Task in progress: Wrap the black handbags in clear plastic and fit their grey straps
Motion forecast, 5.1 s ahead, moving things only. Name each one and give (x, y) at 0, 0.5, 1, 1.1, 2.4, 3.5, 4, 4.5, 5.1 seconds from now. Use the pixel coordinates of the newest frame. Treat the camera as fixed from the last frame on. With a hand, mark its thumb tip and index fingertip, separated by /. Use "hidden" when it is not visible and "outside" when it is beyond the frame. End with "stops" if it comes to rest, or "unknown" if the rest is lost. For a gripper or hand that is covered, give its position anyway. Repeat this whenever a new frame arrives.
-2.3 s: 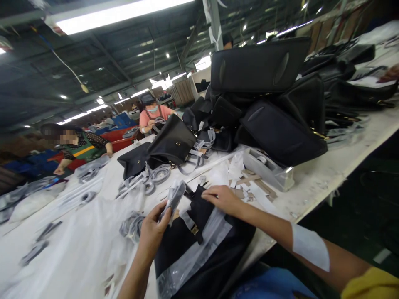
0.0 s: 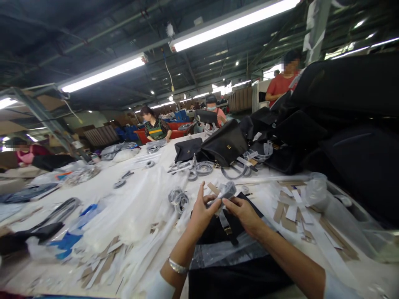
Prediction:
black handbag with plastic band and wrapped handles: (237, 253) (236, 253) (236, 251) (236, 251) (242, 248) (243, 245) (241, 239) (240, 245) (229, 250)
brown and white paper strip: (214, 191) (226, 205) (216, 200) (216, 200) (218, 202) (219, 200) (217, 198) (219, 196) (216, 195)
left hand: (220, 199)/(207, 182) (219, 201)/(219, 194) (218, 203)/(219, 196) (217, 203)/(219, 196) (217, 212)/(220, 196) (221, 204)/(215, 196) (218, 202)/(215, 196) (219, 197)/(216, 192) (216, 201)/(214, 194)
right hand: (223, 200)/(221, 204) (232, 197)/(223, 200) (221, 204)/(219, 202) (221, 204)/(219, 202) (219, 206)/(215, 203) (371, 213)/(376, 223) unknown

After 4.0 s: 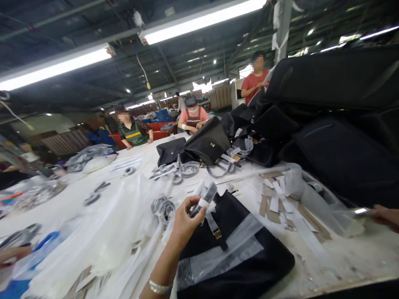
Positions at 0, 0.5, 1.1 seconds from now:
black handbag with plastic band and wrapped handles: (231, 245) (231, 253) (220, 262)

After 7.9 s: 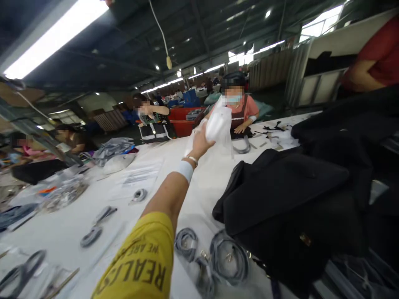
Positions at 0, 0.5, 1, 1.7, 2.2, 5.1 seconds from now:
bundle of clear plastic sleeves: (215, 125) (199, 162) stops
left hand: (214, 144)/(204, 123) (216, 167)/(215, 164) outside outside unknown

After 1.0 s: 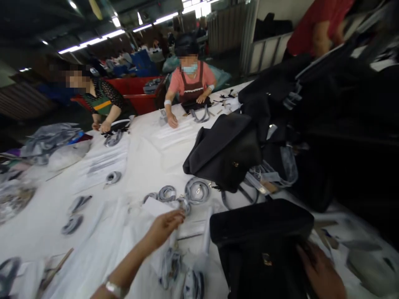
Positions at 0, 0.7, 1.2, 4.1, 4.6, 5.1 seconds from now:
black handbag with gold clasp: (262, 249) (265, 260) outside outside outside outside
left hand: (184, 217)/(185, 211) (230, 258)/(225, 245) unknown
right hand: (298, 245)/(296, 238) (304, 251)/(296, 237) outside outside outside outside

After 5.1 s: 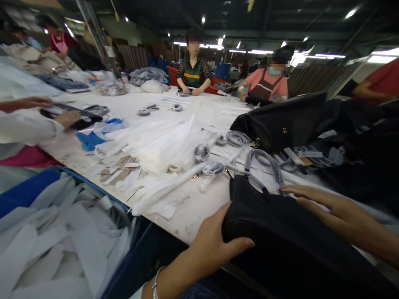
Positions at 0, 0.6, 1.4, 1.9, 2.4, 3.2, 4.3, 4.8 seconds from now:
black handbag with gold clasp: (293, 245) (252, 205) (259, 218) (258, 215) (261, 219) (260, 219) (263, 242) (325, 263)
left hand: (257, 245)/(242, 202) (223, 189)/(230, 191) (239, 189)/(238, 183) (238, 188)/(234, 181) (241, 199)/(230, 185) (225, 218)/(224, 215) (224, 212)/(215, 206) unknown
right hand: (282, 194)/(271, 186) (241, 171)/(244, 181) (235, 180)/(241, 190) (238, 185)/(227, 181) (236, 186)/(235, 188) (224, 190)/(227, 191) outside/(392, 292) outside/(346, 289)

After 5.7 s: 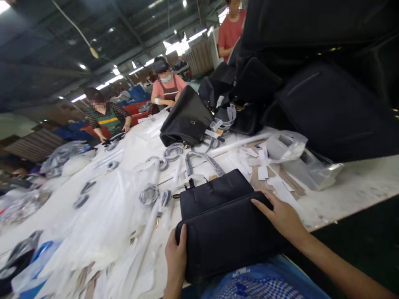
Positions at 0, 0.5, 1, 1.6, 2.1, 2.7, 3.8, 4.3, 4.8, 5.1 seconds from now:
black handbag with gold clasp: (224, 224) (226, 224) (219, 226) (213, 218) (215, 216) (214, 222) (212, 216) (210, 213) (202, 217) (205, 215)
long clear plastic sleeve: (240, 144) (240, 144) (240, 144) (238, 143) (226, 108) (279, 209) hidden (172, 216) (183, 213) (190, 199)
left hand: (184, 226)/(184, 229) (220, 234)/(218, 213) (223, 232)/(218, 212) (217, 222)/(213, 203) (218, 215)/(209, 198) (223, 225)/(209, 207) (155, 238)/(161, 236) (144, 221)/(152, 221) (136, 221)/(144, 217) (146, 198)/(152, 193)
right hand: (256, 200)/(257, 192) (254, 200)/(252, 192) (234, 218)/(224, 203) (228, 148)/(227, 143) (220, 117)/(222, 107) (215, 208)/(217, 209) (224, 215)/(221, 208) (233, 216)/(216, 206) (209, 204)/(204, 199) (147, 202)/(161, 207)

